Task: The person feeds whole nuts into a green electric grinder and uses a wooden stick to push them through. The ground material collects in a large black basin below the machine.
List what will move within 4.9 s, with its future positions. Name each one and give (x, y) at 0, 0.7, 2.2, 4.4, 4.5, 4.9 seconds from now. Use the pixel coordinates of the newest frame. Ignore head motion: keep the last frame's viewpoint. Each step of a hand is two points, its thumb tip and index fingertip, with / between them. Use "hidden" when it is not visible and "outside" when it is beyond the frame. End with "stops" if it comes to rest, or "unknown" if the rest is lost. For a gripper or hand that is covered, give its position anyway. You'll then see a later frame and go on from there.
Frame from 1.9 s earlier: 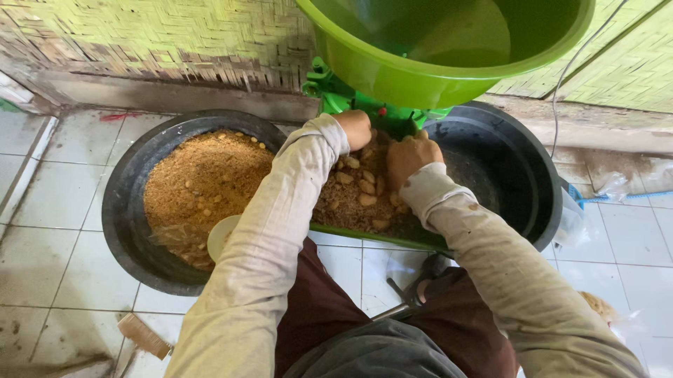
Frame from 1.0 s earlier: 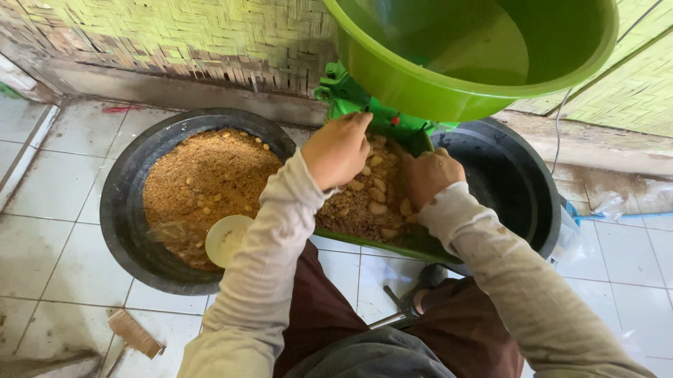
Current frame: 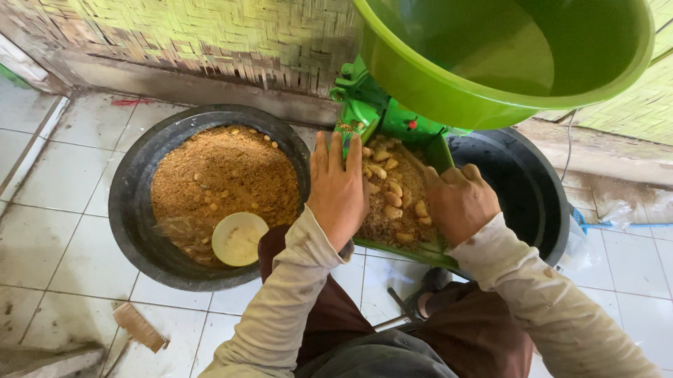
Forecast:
left hand: (360, 176)/(352, 134) (361, 177)/(354, 137) (364, 176)/(355, 139) (371, 186)/(361, 156) (376, 194)/(367, 159) (370, 185)/(368, 151)
right hand: (433, 186)/(432, 176) (418, 187)/(421, 179) (438, 186)/(438, 183) unknown

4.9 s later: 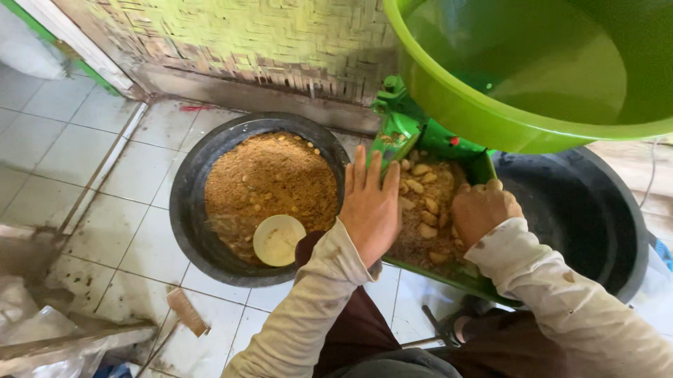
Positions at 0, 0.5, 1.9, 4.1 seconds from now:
wooden stick: (459, 176) (459, 181) (549, 302) (471, 169)
left hand: (392, 197)/(392, 162) (392, 194)/(390, 162) (530, 280)/(541, 269) unknown
right hand: (475, 209)/(480, 204) (470, 208)/(471, 200) (647, 350)/(610, 284) (479, 174)/(476, 173)

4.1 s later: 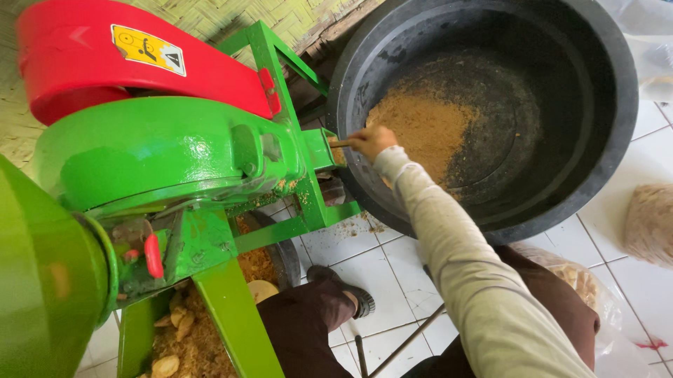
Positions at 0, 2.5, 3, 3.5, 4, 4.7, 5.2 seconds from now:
wooden stick: (342, 143) (369, 140) (357, 154) (379, 167) (408, 184) (157, 337) outside
right hand: (353, 142)/(353, 139) (391, 139)/(391, 134) (394, 153)/(393, 152) (445, 182)/(447, 181) (439, 203)/(443, 190) (196, 360)/(198, 344) outside

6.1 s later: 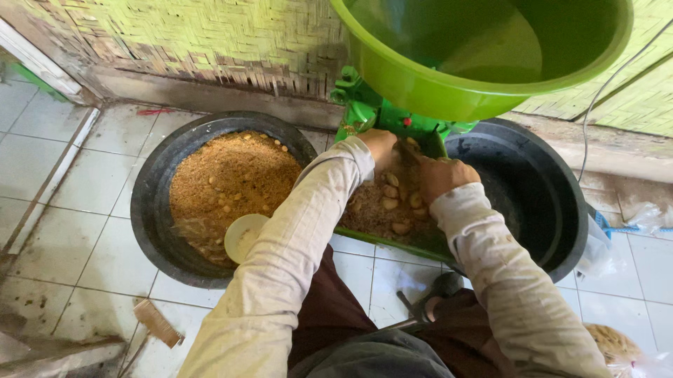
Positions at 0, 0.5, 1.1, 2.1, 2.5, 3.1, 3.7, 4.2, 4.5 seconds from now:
wooden stick: (413, 153) (420, 166) (418, 158) (409, 161) (409, 157) (428, 165) (416, 161) (426, 161) (414, 156)
left hand: (393, 159)/(389, 154) (396, 159)/(382, 154) (384, 149)/(382, 146) (382, 150)/(379, 143) (380, 151)/(379, 143) (381, 147)/(382, 139) (380, 145)/(385, 132) (382, 148)/(387, 136) (385, 138)/(389, 127)
right hand: (434, 175)/(433, 176) (438, 178)/(438, 184) (434, 173)/(432, 173) (426, 174)/(427, 175) (428, 180)/(429, 177) (448, 181)/(445, 173) (430, 176)/(427, 169) (443, 175)/(444, 179) (435, 171)/(435, 174)

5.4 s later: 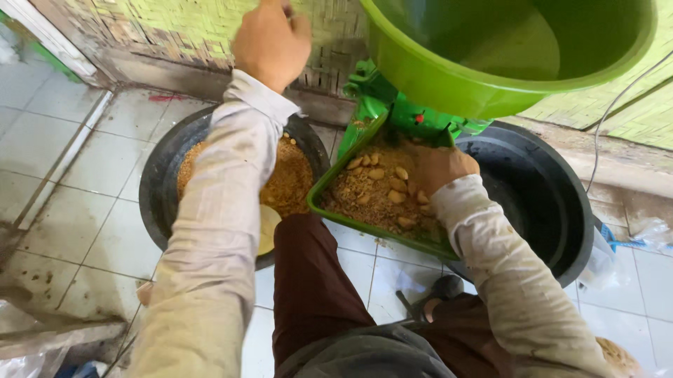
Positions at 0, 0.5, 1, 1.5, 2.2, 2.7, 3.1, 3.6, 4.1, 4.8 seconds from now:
wooden stick: (412, 150) (424, 154) (434, 163) (417, 156) (419, 153) (417, 159) (426, 163) (422, 160) (418, 160) (421, 165)
left hand: (295, 15)/(294, 13) (365, 162)/(369, 153) (369, 185)/(375, 165) (370, 183)/(378, 157) (369, 184)/(377, 159) (370, 186)/(378, 160) (370, 186)/(379, 164) (369, 185)/(376, 167) stops
right hand: (424, 174)/(430, 175) (445, 178)/(446, 178) (455, 174)/(457, 180) (440, 174)/(437, 173) (421, 178)/(425, 170) (424, 177)/(424, 166) (438, 180)/(435, 168) (425, 182)/(429, 169) (430, 179)/(427, 166) (431, 182)/(435, 173)

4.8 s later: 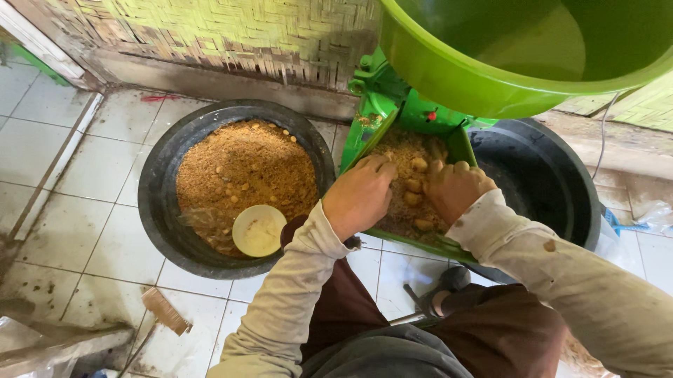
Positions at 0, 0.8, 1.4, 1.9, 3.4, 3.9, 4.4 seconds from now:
wooden stick: (435, 163) (438, 159) (434, 151) (431, 152) (444, 185) (436, 153) (427, 156)
right hand: (447, 180)/(450, 171) (443, 179)/(449, 172) (441, 186)/(438, 169) (439, 185)/(437, 167) (459, 211)/(450, 190) (445, 185)/(441, 163) (442, 182)/(434, 153)

